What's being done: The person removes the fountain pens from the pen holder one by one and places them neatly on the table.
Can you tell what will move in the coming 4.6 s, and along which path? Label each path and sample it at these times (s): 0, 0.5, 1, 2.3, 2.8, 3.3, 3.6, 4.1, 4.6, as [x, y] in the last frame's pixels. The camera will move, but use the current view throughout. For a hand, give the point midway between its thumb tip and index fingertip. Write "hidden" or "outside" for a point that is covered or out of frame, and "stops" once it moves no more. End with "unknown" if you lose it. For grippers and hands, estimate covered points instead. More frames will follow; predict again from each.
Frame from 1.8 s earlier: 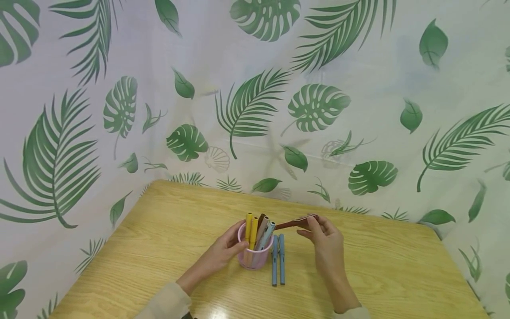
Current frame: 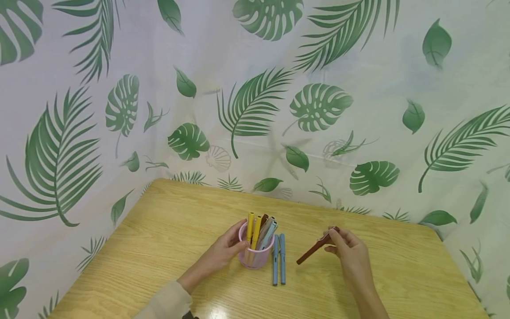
dark red fountain pen: [318, 245] [313, 254] [307, 259] [297, 260] [295, 259] [293, 259] stops
right hand: [328, 223] [323, 228] [317, 231] [307, 228] [303, 228] [300, 229] [300, 230] [302, 230] [297, 223]

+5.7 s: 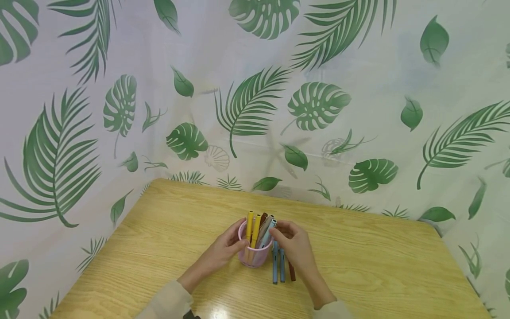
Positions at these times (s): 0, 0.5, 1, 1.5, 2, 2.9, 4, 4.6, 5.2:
light blue fountain pen: [266, 237] [265, 238] [266, 237] [272, 233] [280, 229] [289, 229] [315, 237] [326, 244] [323, 253]
right hand: [278, 221] [276, 221] [279, 221] [289, 217] [299, 218] [310, 218] [326, 217] [336, 222] [333, 227]

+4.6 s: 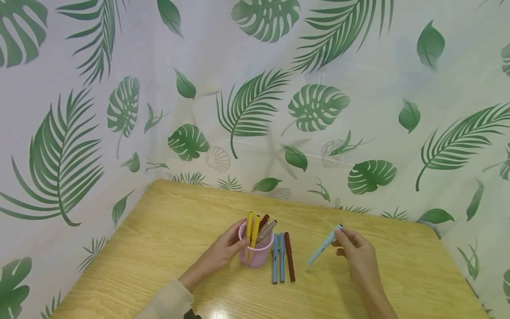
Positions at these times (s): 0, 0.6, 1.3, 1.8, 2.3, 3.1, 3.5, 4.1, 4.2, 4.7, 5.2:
light blue fountain pen: [325, 245] [323, 254] [316, 258] [311, 257] [306, 258] [302, 257] [297, 257] stops
right hand: [335, 223] [332, 228] [324, 231] [318, 229] [312, 230] [307, 229] [307, 230] [306, 228] [304, 226] [291, 221] [280, 220]

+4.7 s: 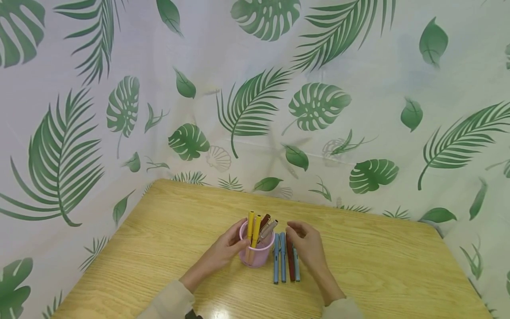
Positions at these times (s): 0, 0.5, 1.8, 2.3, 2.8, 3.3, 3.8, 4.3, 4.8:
grey-beige fountain pen: [266, 232] [266, 232] [266, 232] [272, 230] [279, 230] [285, 229] [290, 229] [294, 229] [298, 229]
right hand: [292, 220] [281, 219] [278, 219] [284, 217] [295, 217] [303, 217] [309, 218] [312, 218] [316, 218]

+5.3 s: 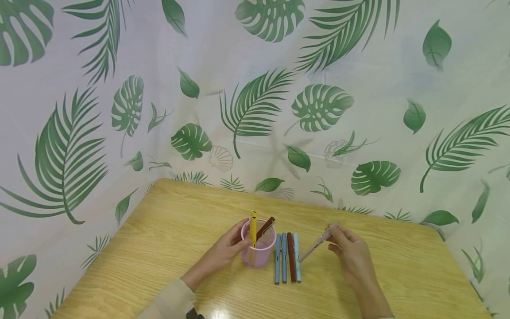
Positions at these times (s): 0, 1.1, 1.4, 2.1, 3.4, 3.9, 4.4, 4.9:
grey-beige fountain pen: [318, 243] [329, 260] [325, 262] [318, 264] [307, 262] [303, 265] stops
right hand: [328, 222] [335, 231] [332, 233] [323, 234] [311, 233] [311, 232] [306, 225] [295, 222]

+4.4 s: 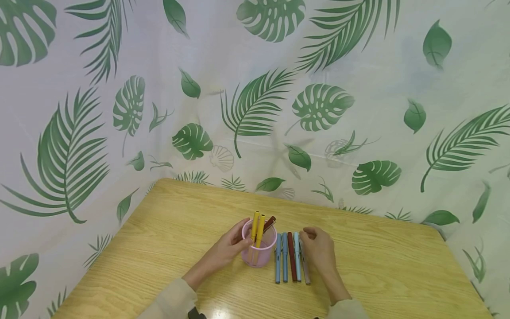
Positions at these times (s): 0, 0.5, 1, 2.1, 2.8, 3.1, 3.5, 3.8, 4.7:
dark red fountain pen: [267, 226] [267, 226] [267, 226] [268, 228] [274, 229] [278, 228] [282, 229] [287, 229] [310, 231]
right hand: [306, 225] [295, 221] [283, 218] [277, 217] [288, 216] [294, 217] [301, 218] [308, 218] [328, 216]

